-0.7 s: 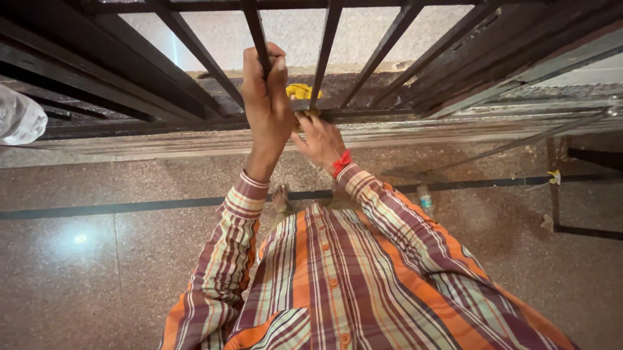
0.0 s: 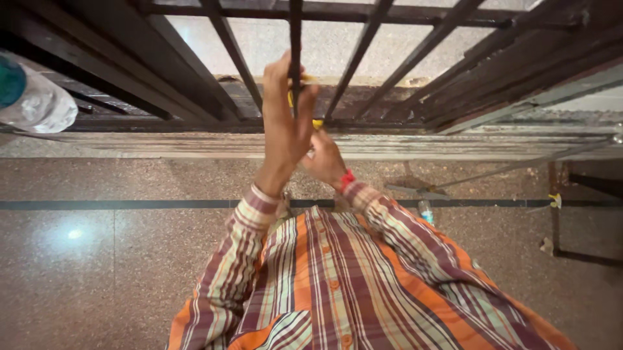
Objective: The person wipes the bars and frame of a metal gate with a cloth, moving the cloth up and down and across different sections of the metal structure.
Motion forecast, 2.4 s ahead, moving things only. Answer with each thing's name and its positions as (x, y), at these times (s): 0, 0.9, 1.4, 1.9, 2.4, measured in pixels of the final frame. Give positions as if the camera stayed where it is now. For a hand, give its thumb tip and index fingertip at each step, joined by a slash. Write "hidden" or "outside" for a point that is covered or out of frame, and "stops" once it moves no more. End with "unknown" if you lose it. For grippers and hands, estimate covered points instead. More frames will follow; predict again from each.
yellow cloth: (310, 109) (307, 161) (245, 140) (236, 115) (236, 125)
left hand: (310, 86)/(297, 63) (302, 159)/(298, 142) (242, 140)/(240, 138) (234, 112)/(216, 124) (229, 117)/(220, 122)
right hand: (297, 150)/(298, 129) (311, 172)/(305, 155) (316, 163)/(312, 151) (321, 172)/(316, 162) (321, 170)/(317, 160)

